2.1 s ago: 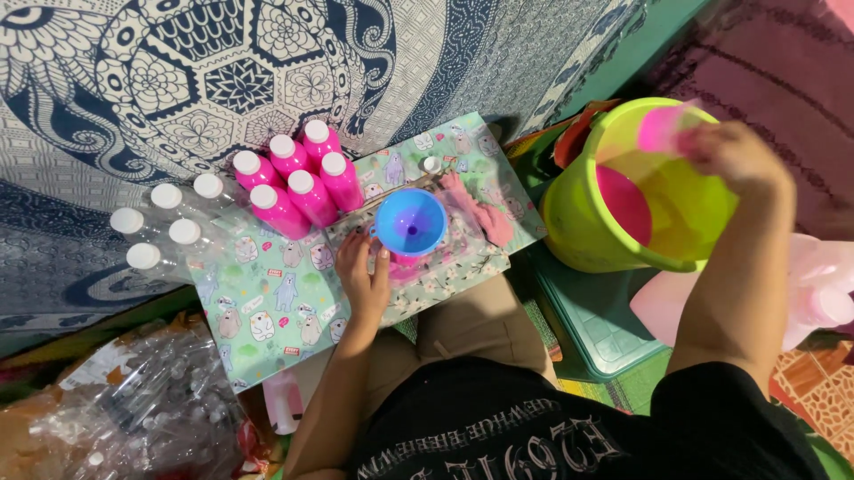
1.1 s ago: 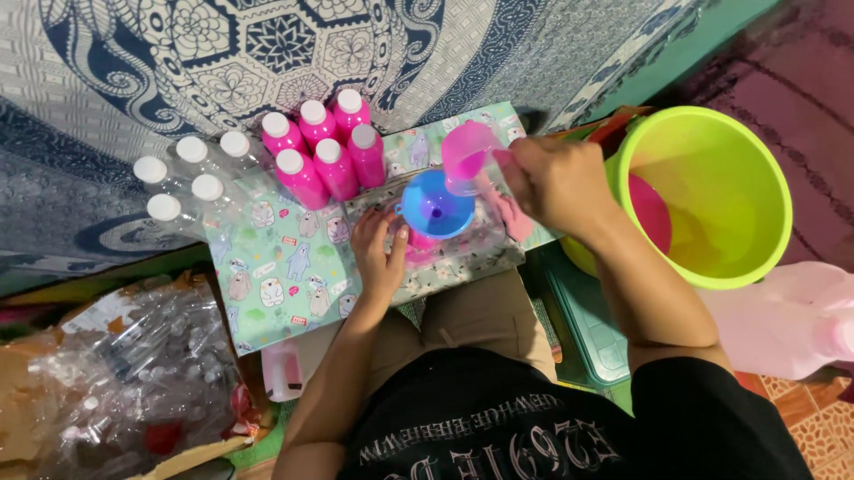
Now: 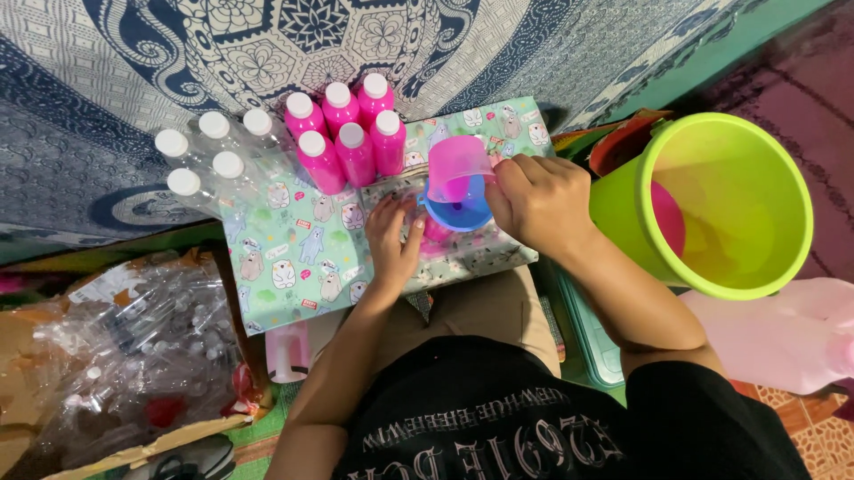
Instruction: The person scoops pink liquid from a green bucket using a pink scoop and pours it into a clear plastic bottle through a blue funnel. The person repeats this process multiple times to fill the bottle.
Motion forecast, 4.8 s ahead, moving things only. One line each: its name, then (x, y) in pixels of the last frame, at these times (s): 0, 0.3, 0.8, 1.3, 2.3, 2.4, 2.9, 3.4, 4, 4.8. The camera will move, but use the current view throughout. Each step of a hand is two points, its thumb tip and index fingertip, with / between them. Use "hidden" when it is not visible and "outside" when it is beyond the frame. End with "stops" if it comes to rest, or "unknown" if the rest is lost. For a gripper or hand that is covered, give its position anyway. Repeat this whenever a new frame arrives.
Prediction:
translucent pink plastic scoop: (458, 168) (449, 159) (483, 128) (452, 176) (452, 158) (461, 139) (495, 171) (457, 146) (457, 176) (461, 191)
right hand: (497, 170)/(506, 180) (485, 160)/(498, 171) (518, 140)/(530, 153) (489, 178)/(503, 191) (488, 164)/(502, 177) (498, 150)/(511, 163) (529, 183)/(541, 190) (493, 154)/(508, 170) (494, 174)/(510, 190) (503, 185)/(510, 196)

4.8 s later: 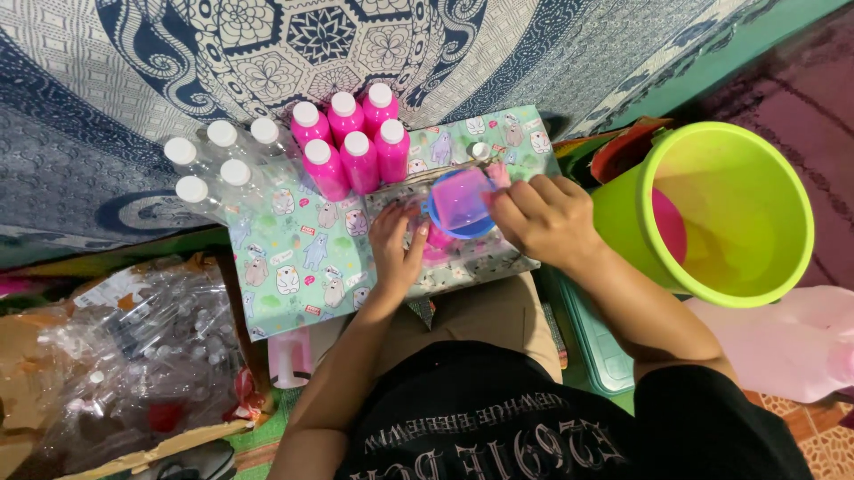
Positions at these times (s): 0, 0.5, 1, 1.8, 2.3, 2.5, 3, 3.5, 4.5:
translucent pink plastic scoop: (463, 197) (487, 162) (462, 171) (480, 153) (486, 148) (515, 158) (486, 172) (471, 188) (503, 144)
right hand: (504, 192)/(512, 203) (522, 168)/(530, 171) (502, 168)/(509, 173) (513, 161)/(523, 180) (515, 152)/(529, 180) (532, 167)/(536, 179) (526, 179)/(525, 184) (507, 189)/(513, 192) (524, 157)/(525, 180)

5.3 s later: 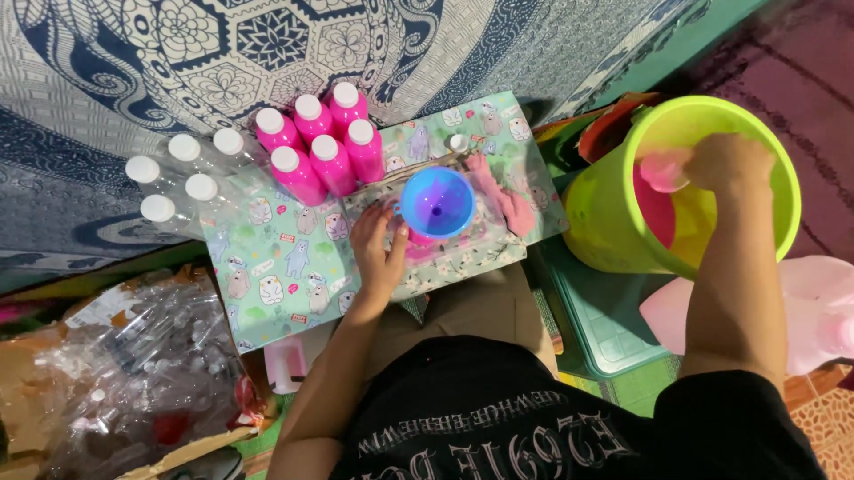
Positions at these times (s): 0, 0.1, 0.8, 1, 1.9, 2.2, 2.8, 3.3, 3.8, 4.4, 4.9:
translucent pink plastic scoop: (666, 169) (650, 176) (634, 180) (640, 198) (637, 177) (643, 164) (646, 182) (640, 178) (637, 189) (644, 165) (641, 174)
right hand: (700, 165)/(711, 163) (677, 178)/(681, 172) (650, 188)/(631, 162) (647, 195)/(644, 200) (660, 184)/(659, 180) (651, 162)/(677, 172) (663, 177)/(673, 168) (653, 179)/(655, 168) (640, 193)/(642, 192) (659, 170)/(670, 163) (644, 169)/(672, 169)

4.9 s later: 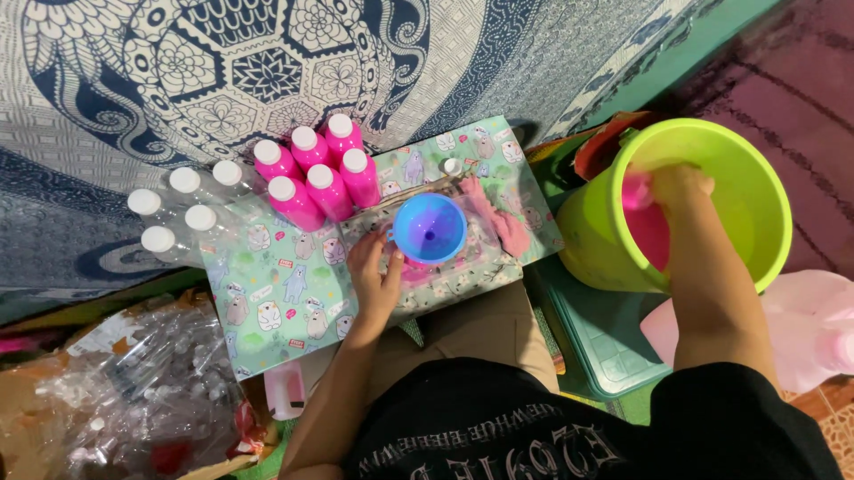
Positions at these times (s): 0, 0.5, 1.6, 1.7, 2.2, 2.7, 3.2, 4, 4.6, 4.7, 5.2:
translucent pink plastic scoop: (636, 191) (635, 208) (635, 209) (635, 182) (632, 186) (639, 190) (649, 228) (662, 194) (534, 101) (490, 120) (424, 195)
right hand: (639, 186)/(667, 186) (652, 210)/(635, 184) (655, 202)/(637, 184) (644, 190)/(661, 183) (641, 191)/(648, 179) (660, 189)/(657, 188) (668, 220)/(677, 228) (686, 202)/(682, 206) (571, 108)/(592, 144) (529, 137)/(554, 159) (463, 195)/(479, 215)

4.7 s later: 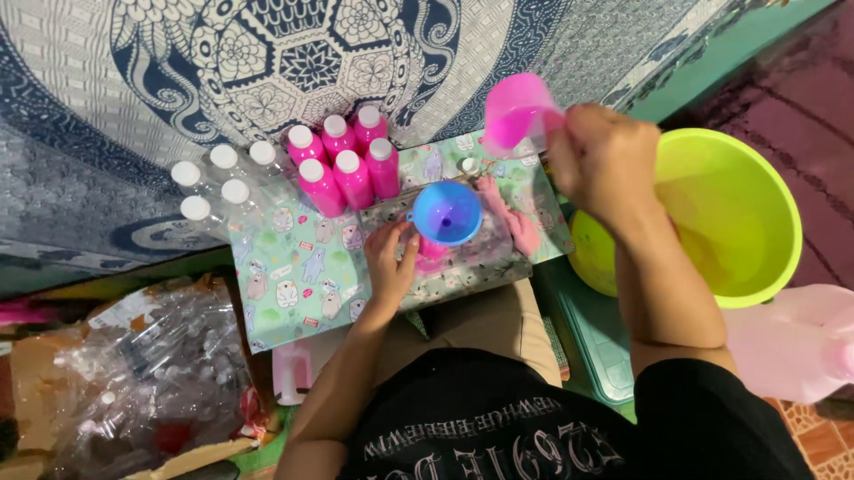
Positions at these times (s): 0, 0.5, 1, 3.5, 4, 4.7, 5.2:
translucent pink plastic scoop: (520, 115) (455, 180) (443, 159) (470, 164) (461, 164) (484, 161) (444, 184)
right hand: (556, 133)/(579, 154) (491, 181)/(505, 202) (482, 166)/(493, 183) (504, 173)/(515, 192) (498, 173)/(511, 191) (518, 172)/(528, 189) (478, 189)/(490, 197)

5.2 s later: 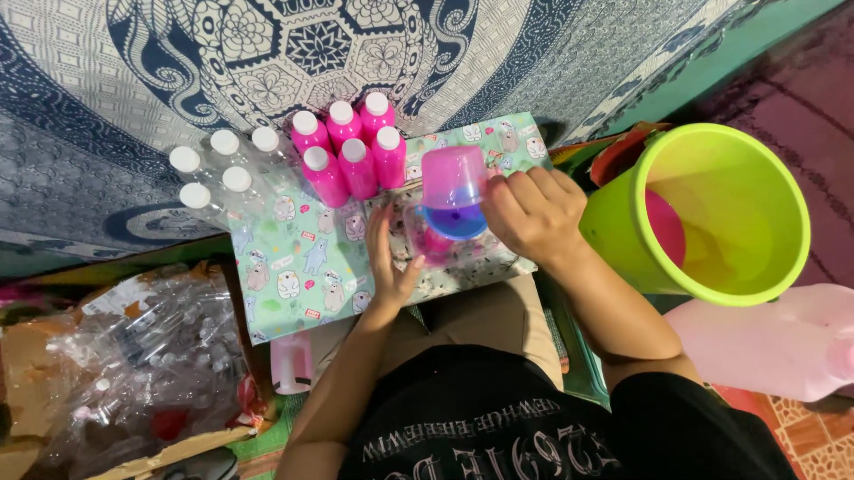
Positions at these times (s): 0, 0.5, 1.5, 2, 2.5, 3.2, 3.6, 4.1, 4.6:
translucent pink plastic scoop: (454, 176) (458, 190) (463, 174) (468, 174) (472, 163) (491, 163) (553, 137) (691, 194) (652, 212)
left hand: (427, 256)/(389, 208) (420, 249)/(390, 207) (415, 238)/(405, 210) (416, 234)/(407, 213) (413, 231)/(406, 214) (415, 230)/(406, 218) (411, 229)/(402, 217) stops
right hand: (489, 182)/(501, 191) (492, 194)/(500, 203) (497, 178)/(504, 186) (506, 181)/(509, 199) (492, 173)/(512, 210) (506, 174)/(516, 206) (565, 167)/(560, 178) (725, 197)/(725, 203) (659, 216)/(653, 216)

